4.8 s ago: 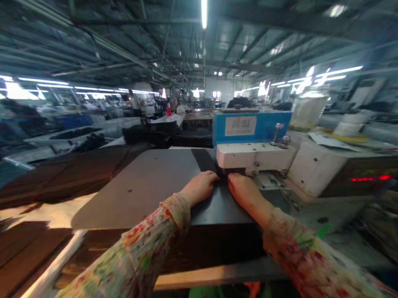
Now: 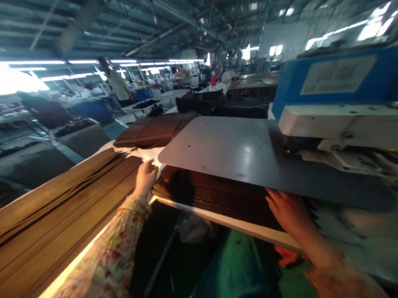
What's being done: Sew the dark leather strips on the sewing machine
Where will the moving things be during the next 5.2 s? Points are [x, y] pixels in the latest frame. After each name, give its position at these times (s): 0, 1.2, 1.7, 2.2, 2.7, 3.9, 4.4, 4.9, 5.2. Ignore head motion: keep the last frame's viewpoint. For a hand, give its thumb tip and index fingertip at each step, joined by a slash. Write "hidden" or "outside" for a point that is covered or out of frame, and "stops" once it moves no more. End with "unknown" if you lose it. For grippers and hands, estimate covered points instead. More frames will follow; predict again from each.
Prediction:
dark leather strip: hidden hidden [335, 190] [303, 191] [295, 189] [293, 194] stops

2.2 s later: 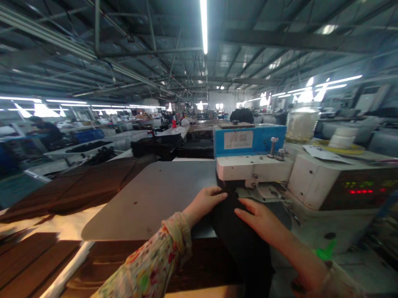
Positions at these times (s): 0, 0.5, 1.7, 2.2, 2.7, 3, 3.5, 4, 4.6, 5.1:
dark leather strip: [243, 236] [237, 236] [241, 239] [240, 240] [242, 239] [241, 238] [240, 238] [238, 235] [237, 231] [234, 226]
left hand: [230, 195]/[229, 197] [226, 193]/[227, 198] [222, 198]/[225, 199] [226, 200]/[224, 199] stops
right hand: [235, 209]/[229, 201] [233, 206]/[229, 192] [235, 199]/[228, 199] [232, 195]/[228, 192] stops

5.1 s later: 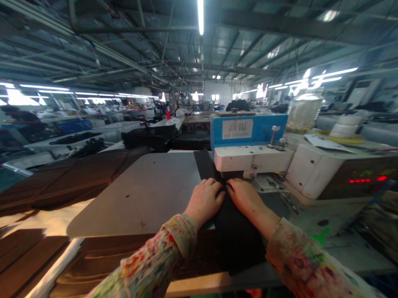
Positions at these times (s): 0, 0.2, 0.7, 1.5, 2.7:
dark leather strip: [231, 217] [231, 217] [230, 212] [222, 184] [199, 162]
left hand: [224, 193]/[224, 191] [224, 193]/[224, 191] [224, 192]/[224, 191] [225, 193]/[225, 191] [209, 178]/[211, 179]

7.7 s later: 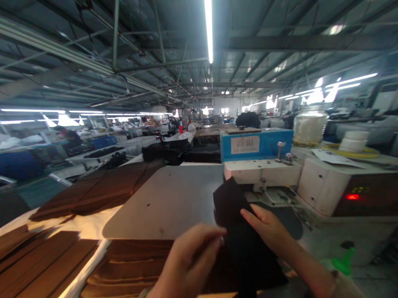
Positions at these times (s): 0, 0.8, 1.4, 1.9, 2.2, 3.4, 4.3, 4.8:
dark leather strip: [244, 236] [243, 241] [242, 244] [238, 245] [237, 246] [249, 244] stops
left hand: [215, 227]/[218, 217] [231, 198]/[233, 202] [230, 198]/[233, 203] [231, 199]/[230, 205] [232, 198]/[231, 204] [232, 205]/[235, 204] [235, 207]/[234, 201] [236, 207]/[235, 201]
right hand: [243, 207]/[238, 212] [238, 208]/[235, 202] [238, 209]/[233, 199] [238, 211]/[230, 197] [244, 215]/[228, 199] [243, 202]/[235, 199] [239, 198]/[236, 196] [240, 198]/[236, 197]

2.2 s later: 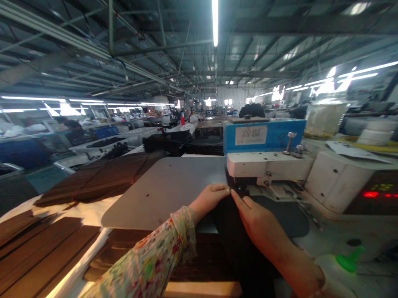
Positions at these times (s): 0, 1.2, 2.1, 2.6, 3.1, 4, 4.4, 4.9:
dark leather strip: [238, 240] [250, 237] [251, 235] [250, 235] [249, 233] [247, 231] [246, 229] [245, 226]
left hand: [235, 191]/[233, 197] [233, 199]/[237, 197] [237, 200]/[236, 194] [238, 200]/[237, 194] unknown
right hand: [246, 209]/[230, 192] [245, 195]/[237, 192] [241, 191]/[237, 189] stops

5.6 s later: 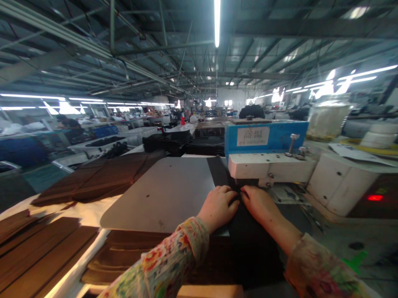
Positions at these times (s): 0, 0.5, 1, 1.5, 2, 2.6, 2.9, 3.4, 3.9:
dark leather strip: [246, 225] [246, 223] [245, 219] [243, 213] [238, 197] [224, 177] [219, 172] [213, 167] [210, 167]
left hand: [239, 202]/[240, 197] [239, 203]/[240, 198] [240, 203]/[240, 197] [240, 202]/[240, 198] [239, 203]/[240, 198] [240, 203]/[239, 196] [233, 197]/[237, 194] [223, 184]/[226, 183] [216, 193]/[216, 189]
right hand: [243, 193]/[240, 193] [243, 193]/[240, 193] [243, 193]/[240, 193] [243, 193]/[240, 193] [243, 193]/[240, 194] [243, 192]/[241, 195] [243, 191]/[242, 195] [244, 195]/[240, 196] [248, 204]/[240, 202]

